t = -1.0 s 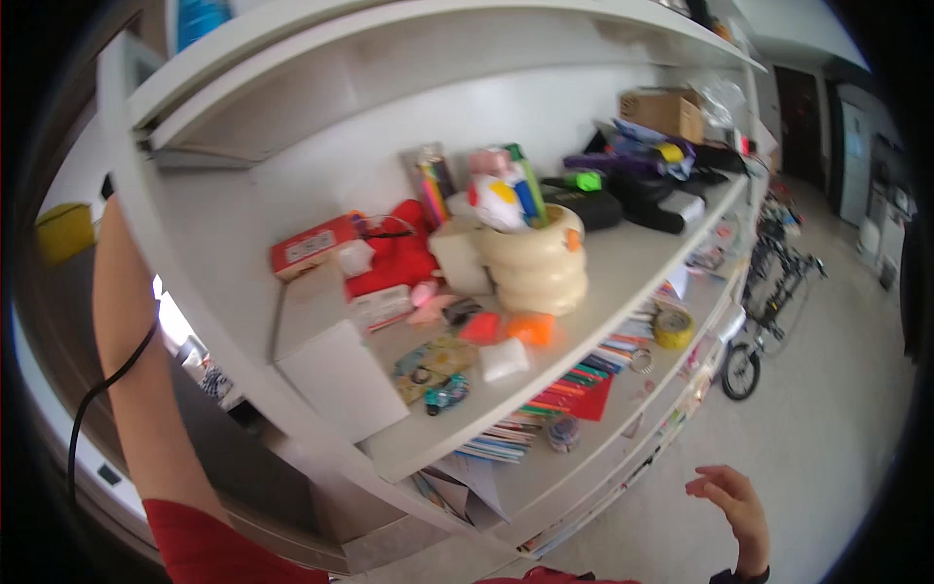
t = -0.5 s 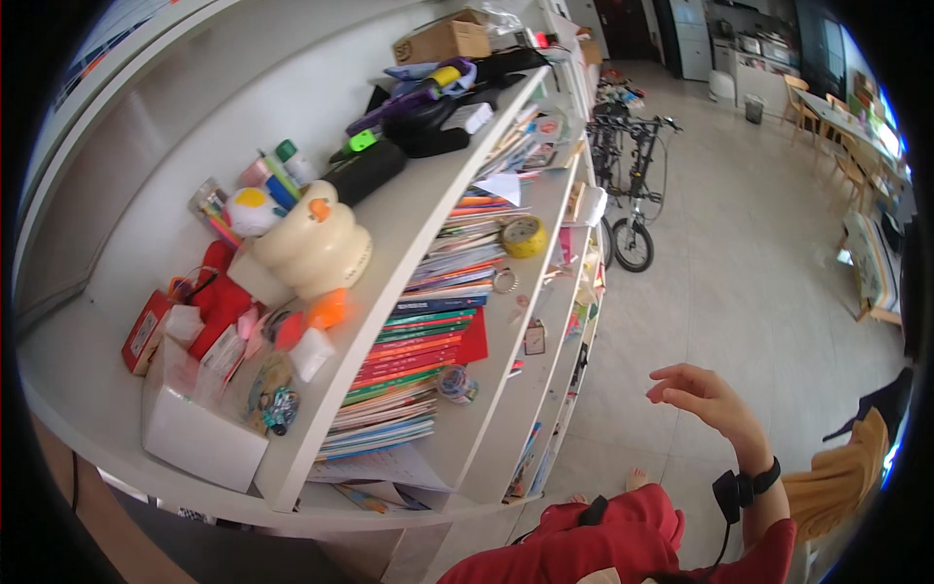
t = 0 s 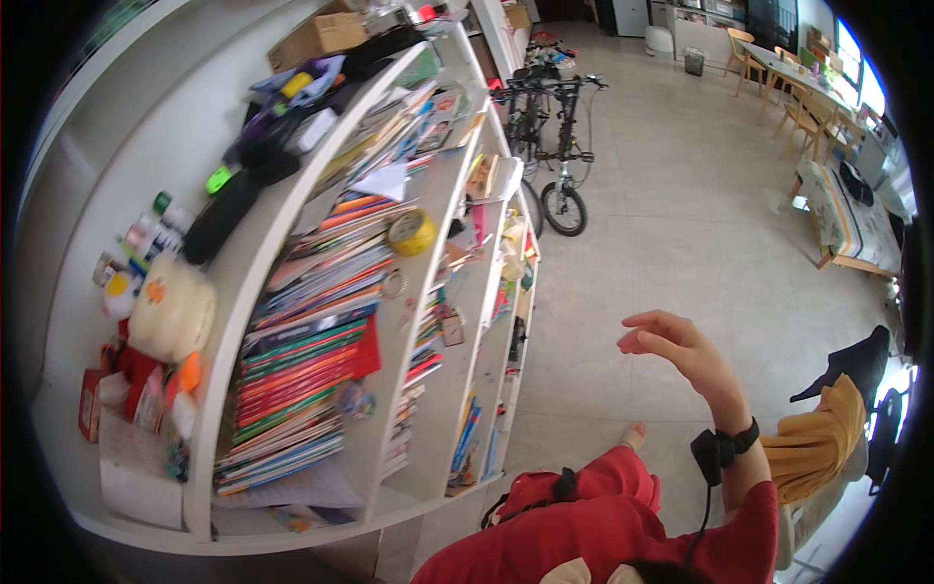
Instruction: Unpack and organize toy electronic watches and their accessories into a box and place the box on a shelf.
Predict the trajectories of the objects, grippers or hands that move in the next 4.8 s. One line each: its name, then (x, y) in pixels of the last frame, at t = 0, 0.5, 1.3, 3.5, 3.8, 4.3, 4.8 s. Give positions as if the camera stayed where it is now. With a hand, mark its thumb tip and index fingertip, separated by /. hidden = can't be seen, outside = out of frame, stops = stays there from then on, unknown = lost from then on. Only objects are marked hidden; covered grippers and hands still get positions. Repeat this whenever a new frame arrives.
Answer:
right hand: (641, 339)/(626, 329) (760, 212)/(745, 213) (882, 254)/(878, 255) unknown

